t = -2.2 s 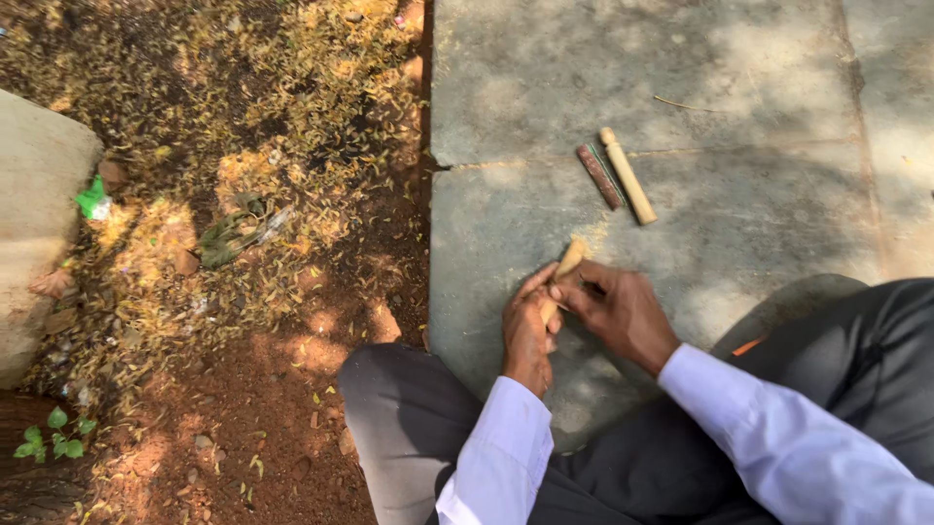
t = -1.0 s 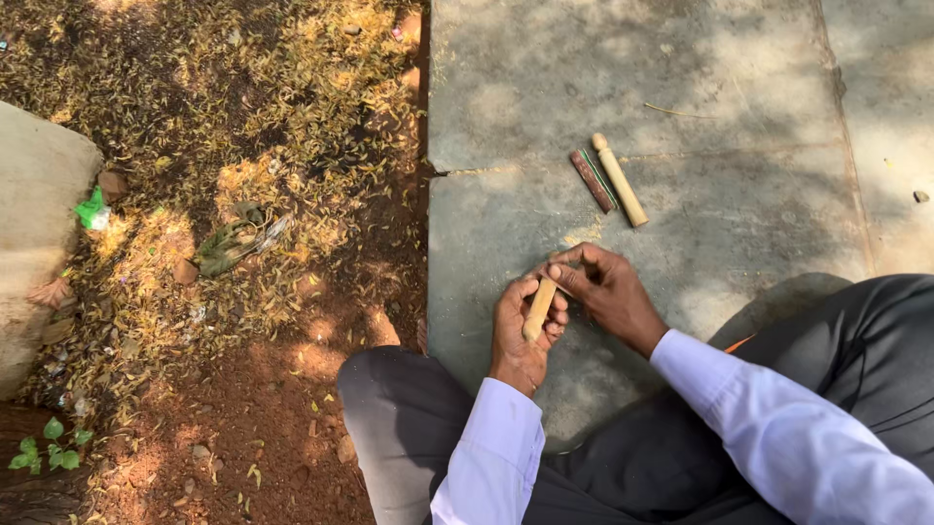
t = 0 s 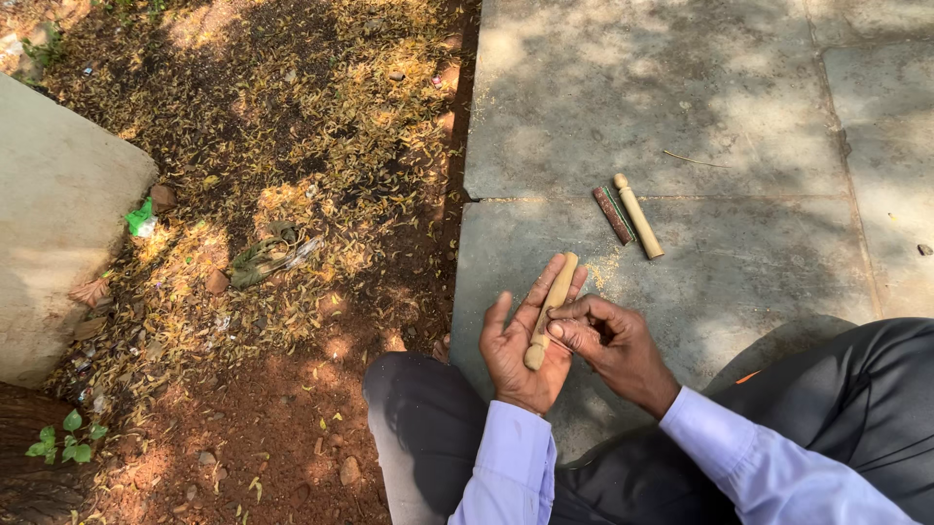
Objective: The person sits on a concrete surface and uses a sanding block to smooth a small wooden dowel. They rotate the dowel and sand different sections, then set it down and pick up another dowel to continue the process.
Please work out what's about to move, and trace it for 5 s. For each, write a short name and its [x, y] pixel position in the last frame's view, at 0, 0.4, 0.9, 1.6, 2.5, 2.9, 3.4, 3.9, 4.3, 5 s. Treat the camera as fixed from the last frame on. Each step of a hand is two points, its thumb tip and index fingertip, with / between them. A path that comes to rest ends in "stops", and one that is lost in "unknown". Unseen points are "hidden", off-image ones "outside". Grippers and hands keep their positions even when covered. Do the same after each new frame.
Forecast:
light wooden dowel with a knob end: [553, 311] [553, 295] [557, 292] [567, 294] [561, 296] [564, 301] stops
small reddish-brown sandpaper piece: [575, 324] [576, 316] [567, 318] hidden [581, 287] hidden hidden hidden hidden hidden
left hand: [500, 291]/[563, 260] [538, 281]/[558, 250] [538, 290]/[554, 261] [554, 280]/[570, 255] [546, 273]/[572, 276] [551, 280]/[574, 267] [557, 286]/[571, 269] [558, 288]/[571, 270] [562, 288]/[575, 271] [560, 288]/[577, 275]
right hand: [558, 333]/[552, 320] [558, 325]/[554, 310] [551, 333]/[548, 315] [582, 275]/[581, 269] [577, 293]/[576, 284] [576, 287]/[576, 278] [580, 304]/[570, 289] [580, 292]/[575, 276] [592, 282]/[586, 274] [590, 287]/[586, 280]

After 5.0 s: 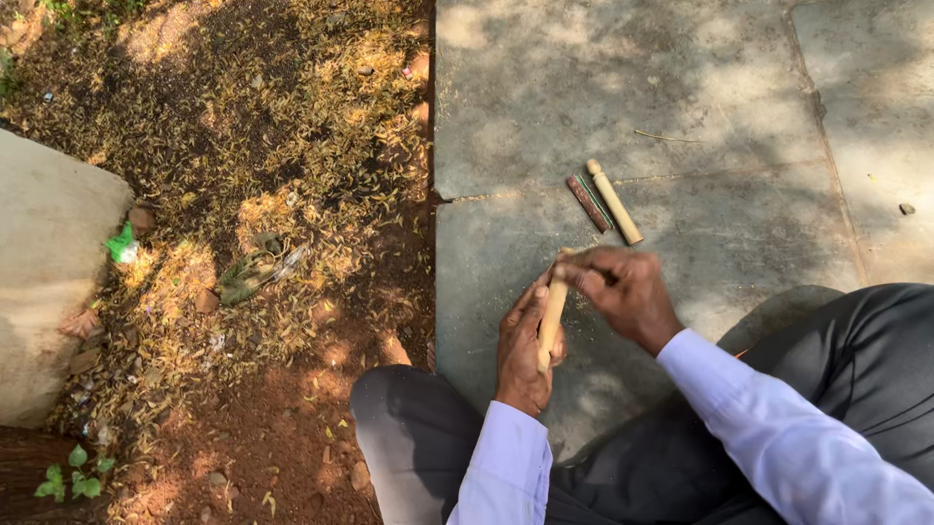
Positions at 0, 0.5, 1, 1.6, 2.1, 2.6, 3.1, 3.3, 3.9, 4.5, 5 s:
small reddish-brown sandpaper piece: hidden hidden hidden [563, 323] hidden hidden hidden hidden [560, 270] stops
left hand: [541, 293]/[559, 276] [538, 289]/[549, 270] [537, 291]/[554, 273] [530, 282]/[546, 266] [542, 287]/[561, 285] [536, 287]/[552, 272] [535, 283]/[551, 264] [534, 286]/[557, 273] [531, 281]/[560, 293] [529, 287]/[559, 277] [527, 279]/[556, 290]
right hand: [571, 289]/[567, 282] [570, 311]/[560, 299] [566, 301]/[560, 287] [557, 318]/[552, 300] [565, 294]/[563, 281] [563, 297]/[558, 284] [563, 310]/[551, 297] [564, 296]/[560, 281] [562, 301]/[564, 287] [560, 318]/[556, 306] [558, 296]/[562, 283]

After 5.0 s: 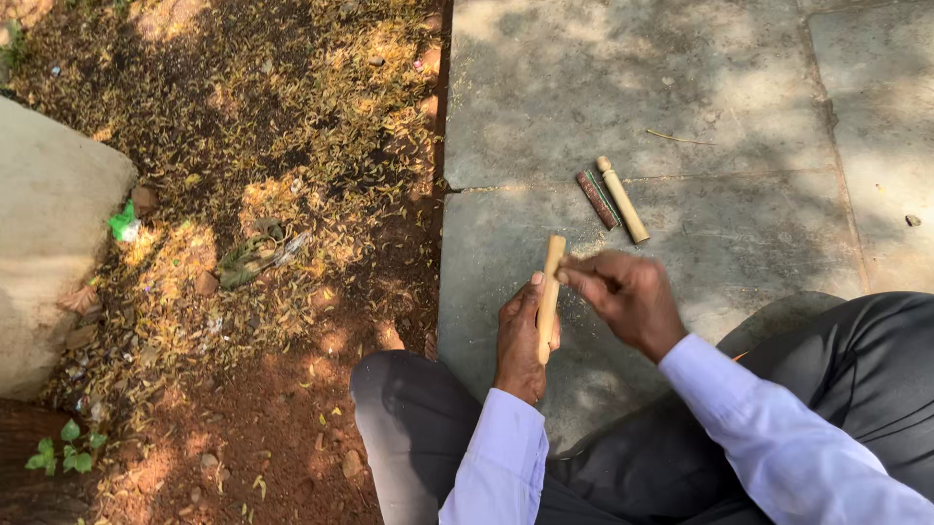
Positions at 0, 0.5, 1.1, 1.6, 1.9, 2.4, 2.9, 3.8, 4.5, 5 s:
light wooden dowel with a knob end: [549, 299] [551, 291] [543, 302] [534, 298] [517, 307] [512, 345] [481, 245] [495, 273] [503, 255] [506, 256]
small reddish-brown sandpaper piece: [575, 267] [583, 276] [597, 269] [614, 257] [614, 256] [593, 256] [578, 234] [519, 248] hidden hidden
left hand: [535, 272]/[562, 284] [535, 271]/[569, 267] [533, 279]/[556, 277] [526, 280]/[532, 276] [507, 317]/[504, 312] [504, 347]/[510, 345] [467, 242]/[491, 252] [485, 294]/[493, 276] [481, 262]/[505, 260] [481, 262]/[504, 261]
right hand: [566, 289]/[569, 277] [584, 275]/[579, 269] [603, 263]/[597, 236] [614, 254]/[605, 239] [613, 252]/[608, 243] [586, 253]/[588, 254] [579, 205]/[569, 230] [511, 259]/[517, 251] [507, 233]/[522, 240] [507, 227]/[516, 224]

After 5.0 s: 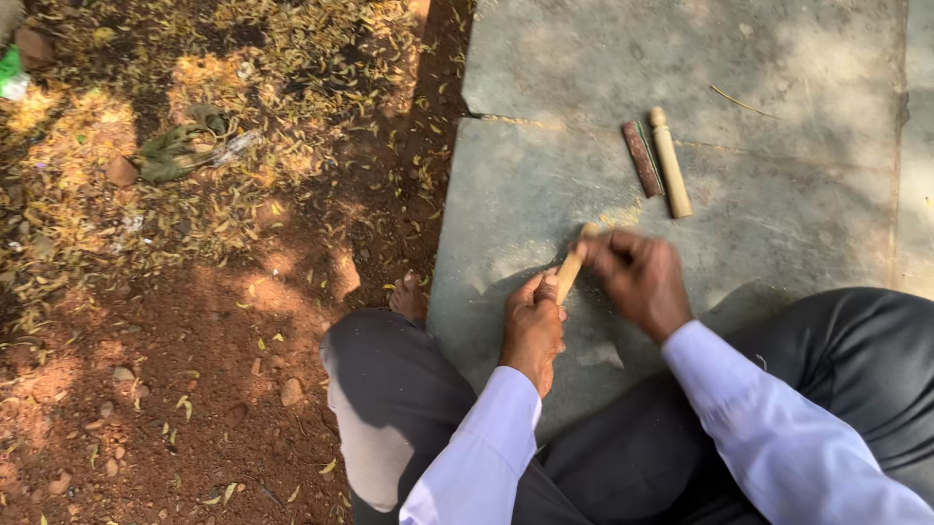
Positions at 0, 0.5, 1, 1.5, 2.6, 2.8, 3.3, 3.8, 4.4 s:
small reddish-brown sandpaper piece: hidden hidden hidden hidden hidden hidden hidden [623, 240] [599, 258]
left hand: [552, 273]/[562, 271] [565, 277]/[584, 281] [558, 278]/[572, 277] [565, 279]/[579, 273] [561, 287]/[567, 274] [564, 286]/[567, 266] [561, 291]/[562, 281] [561, 289]/[558, 283] [563, 288]/[559, 294]
right hand: [584, 250]/[586, 246] [590, 270]/[588, 262] [602, 262]/[601, 256] [598, 270]/[592, 263] [597, 269]/[591, 259] [597, 276]/[588, 263] [597, 273]/[592, 258] [607, 246]/[623, 220] [595, 268]/[590, 243]

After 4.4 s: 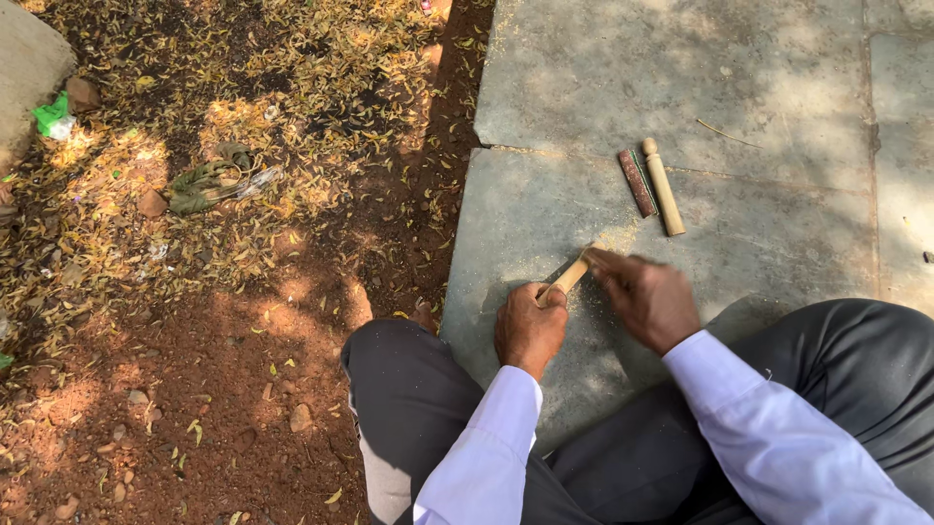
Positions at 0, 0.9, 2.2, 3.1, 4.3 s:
left hand: [560, 292]/[555, 299] [560, 292]/[561, 293] [563, 288]/[576, 303] [545, 282]/[562, 298] [544, 274]/[559, 296]
right hand: [591, 271]/[585, 247] [593, 266]/[590, 256] [587, 271]/[587, 268] [588, 256]/[585, 255] [583, 267]/[581, 267]

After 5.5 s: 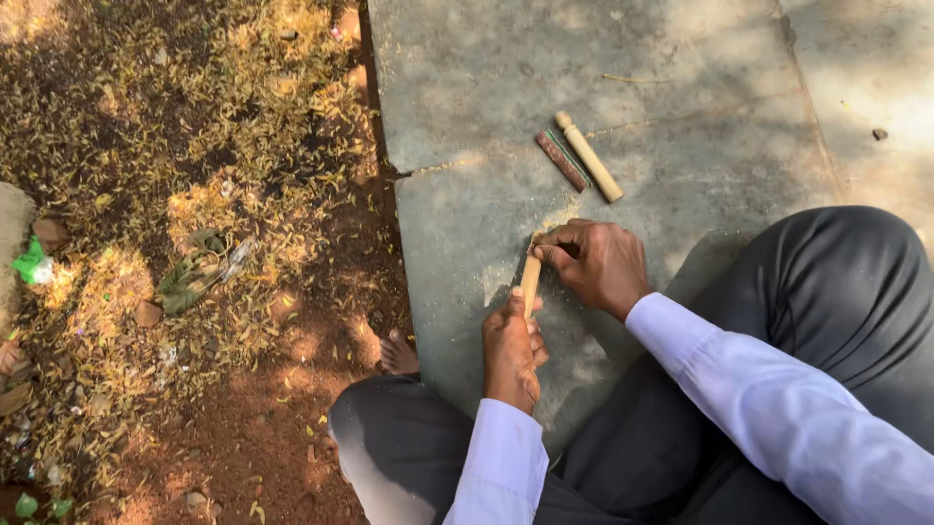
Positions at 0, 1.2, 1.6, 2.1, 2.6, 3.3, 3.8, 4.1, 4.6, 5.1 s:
small reddish-brown sandpaper piece: [546, 245] [549, 287] [548, 269] [546, 246] hidden hidden hidden hidden [543, 251] hidden

